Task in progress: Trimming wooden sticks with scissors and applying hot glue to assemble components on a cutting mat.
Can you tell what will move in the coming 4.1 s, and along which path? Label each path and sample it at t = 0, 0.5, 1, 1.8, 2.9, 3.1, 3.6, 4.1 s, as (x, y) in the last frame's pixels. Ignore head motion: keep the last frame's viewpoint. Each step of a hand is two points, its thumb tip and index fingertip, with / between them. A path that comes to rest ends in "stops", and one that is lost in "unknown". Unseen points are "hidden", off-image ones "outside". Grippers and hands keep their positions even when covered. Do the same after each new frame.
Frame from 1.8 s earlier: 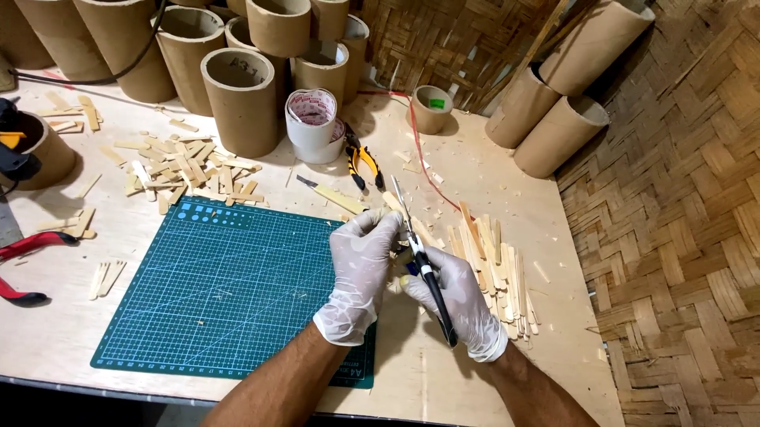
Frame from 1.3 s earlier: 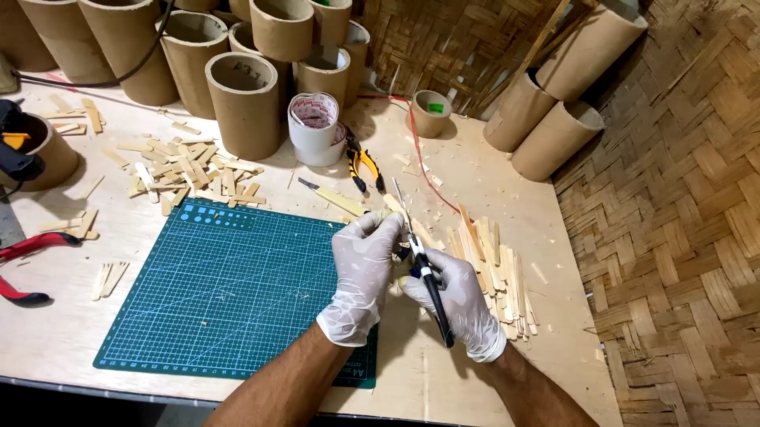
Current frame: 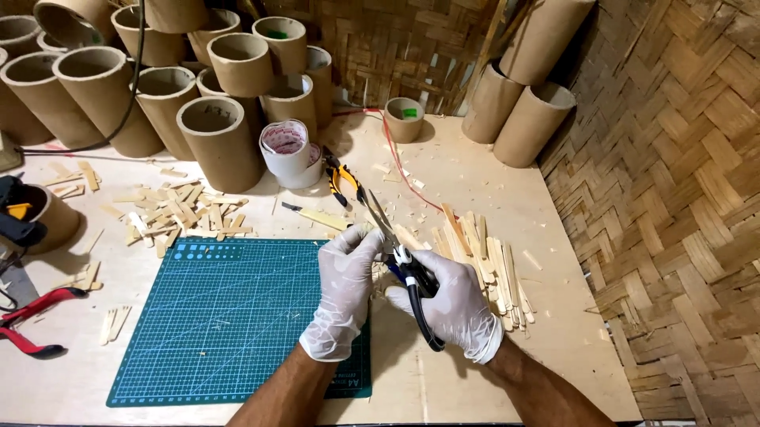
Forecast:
black and white scissors: (404, 262) (402, 258) (424, 263) (417, 266) (416, 260) stops
short flat wooden stick: (380, 231) (378, 228) (366, 213) (377, 224) (380, 216) (382, 220) stops
left hand: (389, 228)/(388, 237) (388, 229)/(387, 238) (374, 222)/(371, 222) (390, 231)/(383, 235) (385, 227)/(384, 228) (386, 228)/(385, 227) (390, 234)/(390, 234) (390, 231)/(392, 233)
right hand: (388, 290)/(393, 264) (387, 287)/(391, 257) (407, 295)/(403, 279) (404, 292)/(400, 271) (404, 288)/(400, 267) (402, 290)/(399, 272) (398, 292)/(394, 273) (403, 291)/(397, 267)

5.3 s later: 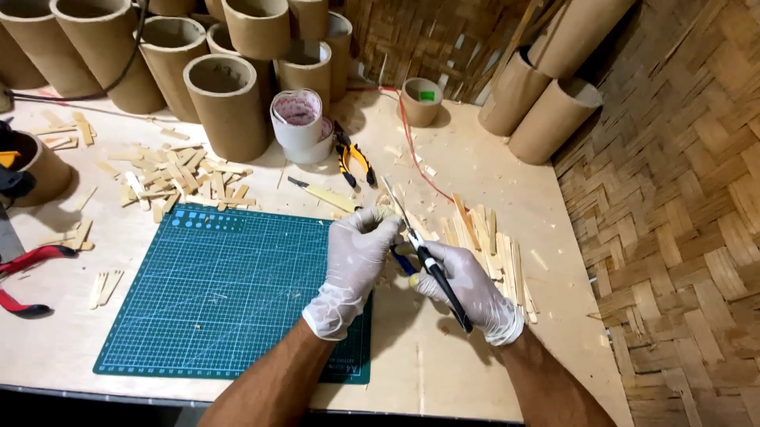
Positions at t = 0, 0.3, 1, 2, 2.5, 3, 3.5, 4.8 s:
black and white scissors: (423, 251) (421, 252) (416, 253) (421, 253) (424, 258) (500, 216) (515, 214) outside
short flat wooden stick: (397, 210) (393, 211) (387, 215) (392, 209) (380, 198) (416, 235) (429, 247) hidden
left hand: (399, 221)/(403, 225) (398, 221)/(401, 224) (398, 224)/(399, 221) (399, 221)/(399, 217) (386, 207)/(387, 210) (422, 242)/(422, 242) (451, 269)/(445, 248) (193, 239)/(195, 228)
right hand: (402, 283)/(399, 256) (400, 283)/(394, 259) (392, 279)/(394, 264) (398, 283)/(399, 271) (408, 296)/(397, 271) (455, 234)/(477, 204) (463, 226)/(485, 210) outside

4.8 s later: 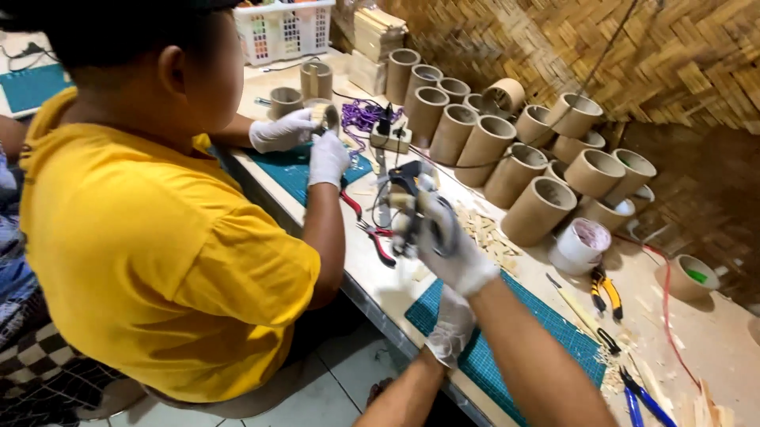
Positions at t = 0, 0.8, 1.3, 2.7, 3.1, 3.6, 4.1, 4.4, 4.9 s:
black and white scissors: (410, 219) (647, 367) (682, 378) (706, 364) (688, 360) (675, 383) (682, 368) (677, 369) (661, 370)
left hand: (480, 268)/(482, 262) (417, 234)/(414, 236) (371, 303)/(371, 300) outside outside outside outside/(373, 423) (463, 317)/(469, 304) (496, 255)/(488, 242)
right hand: (420, 199)/(408, 191) (642, 380)/(607, 360) (674, 385)/(640, 366) (671, 363)/(674, 352) (654, 354)/(660, 361) (628, 377)/(648, 360) (641, 373)/(661, 349) (637, 370)/(656, 352) (628, 371)/(651, 352)

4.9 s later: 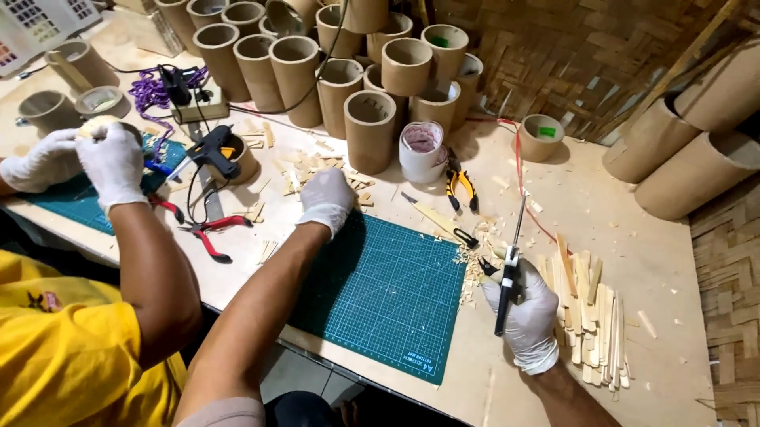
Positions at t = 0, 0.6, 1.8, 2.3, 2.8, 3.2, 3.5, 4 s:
black and white scissors: (511, 266) (503, 263) (477, 240) (489, 239) (487, 240) (471, 249) (439, 268) (432, 272)
short flat wooden stick: hidden hidden (434, 251) (447, 264) (447, 257) (435, 262) (405, 234) (408, 229)
left hand: (353, 203)/(343, 192) (338, 190)/(339, 181) (436, 259)/(438, 249) (441, 261)/(443, 256) (444, 269)/(443, 264) (438, 267)/(442, 269) (406, 236)/(408, 242) (406, 231)/(408, 242)
right hand: (483, 279)/(500, 251) (478, 279)/(489, 250) (434, 258)/(454, 242) (454, 255)/(470, 249) (448, 260)/(465, 242) (439, 267)/(456, 239) (418, 291)/(424, 270) (411, 299)/(416, 278)

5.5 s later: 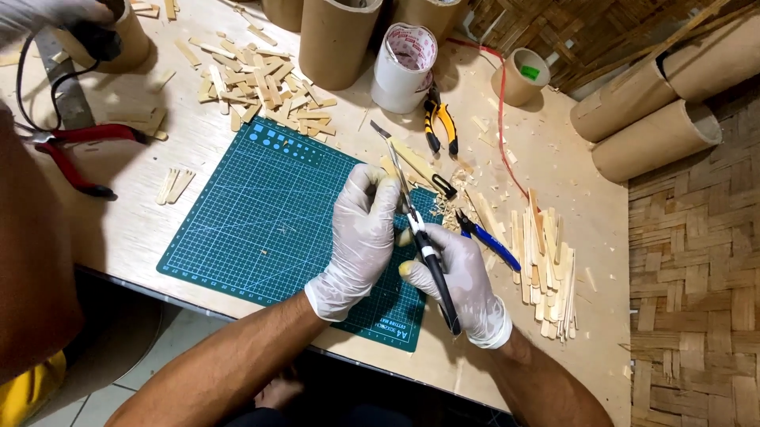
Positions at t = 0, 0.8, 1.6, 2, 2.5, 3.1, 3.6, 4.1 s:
short flat wooden stick: (391, 171) (387, 168) (364, 151) (378, 153) (395, 167) (399, 167) stops
left hand: (392, 175)/(391, 193) (390, 173)/(390, 192) (367, 151)/(358, 164) (377, 155)/(372, 149) (398, 170)/(398, 162) (403, 172)/(404, 170) (411, 175)/(413, 171) (410, 183)/(412, 176)
right hand: (395, 265)/(397, 240) (391, 260)/(396, 240) (431, 278)/(399, 247) (429, 275)/(395, 249) (426, 272)/(396, 245) (416, 269)/(394, 242) (413, 264)/(399, 244) (409, 263)/(402, 250)

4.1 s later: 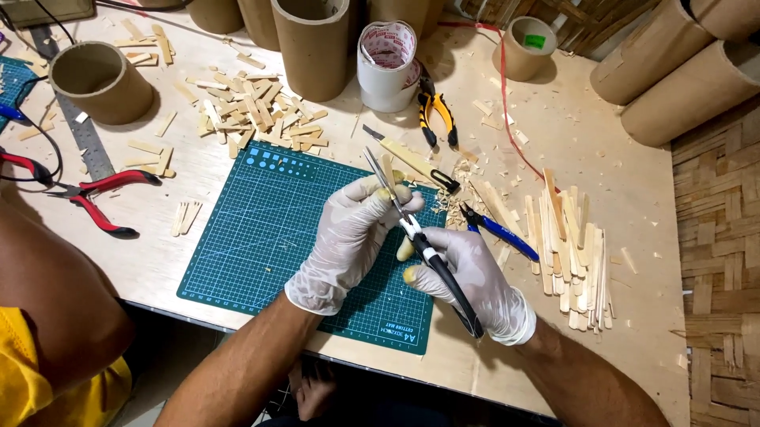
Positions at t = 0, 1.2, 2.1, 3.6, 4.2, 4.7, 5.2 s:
black and white scissors: (417, 237) (444, 252) (475, 222) (443, 203) stops
short flat wooden stick: (387, 174) (343, 161) (414, 212) (380, 176) (373, 186) (381, 190) (382, 195)
left hand: (394, 189)/(398, 180) (353, 163)/(355, 148) (426, 220)/(419, 209) (379, 183)/(390, 173) (374, 183)/(396, 179) (387, 191)/(404, 179) (386, 196)/(398, 182)
right hand: (397, 271)/(395, 257) (428, 296)/(420, 277) (421, 218)/(453, 187) (431, 213)/(445, 175) (431, 217)/(440, 171) (435, 213)/(449, 174) (457, 218)/(452, 183)

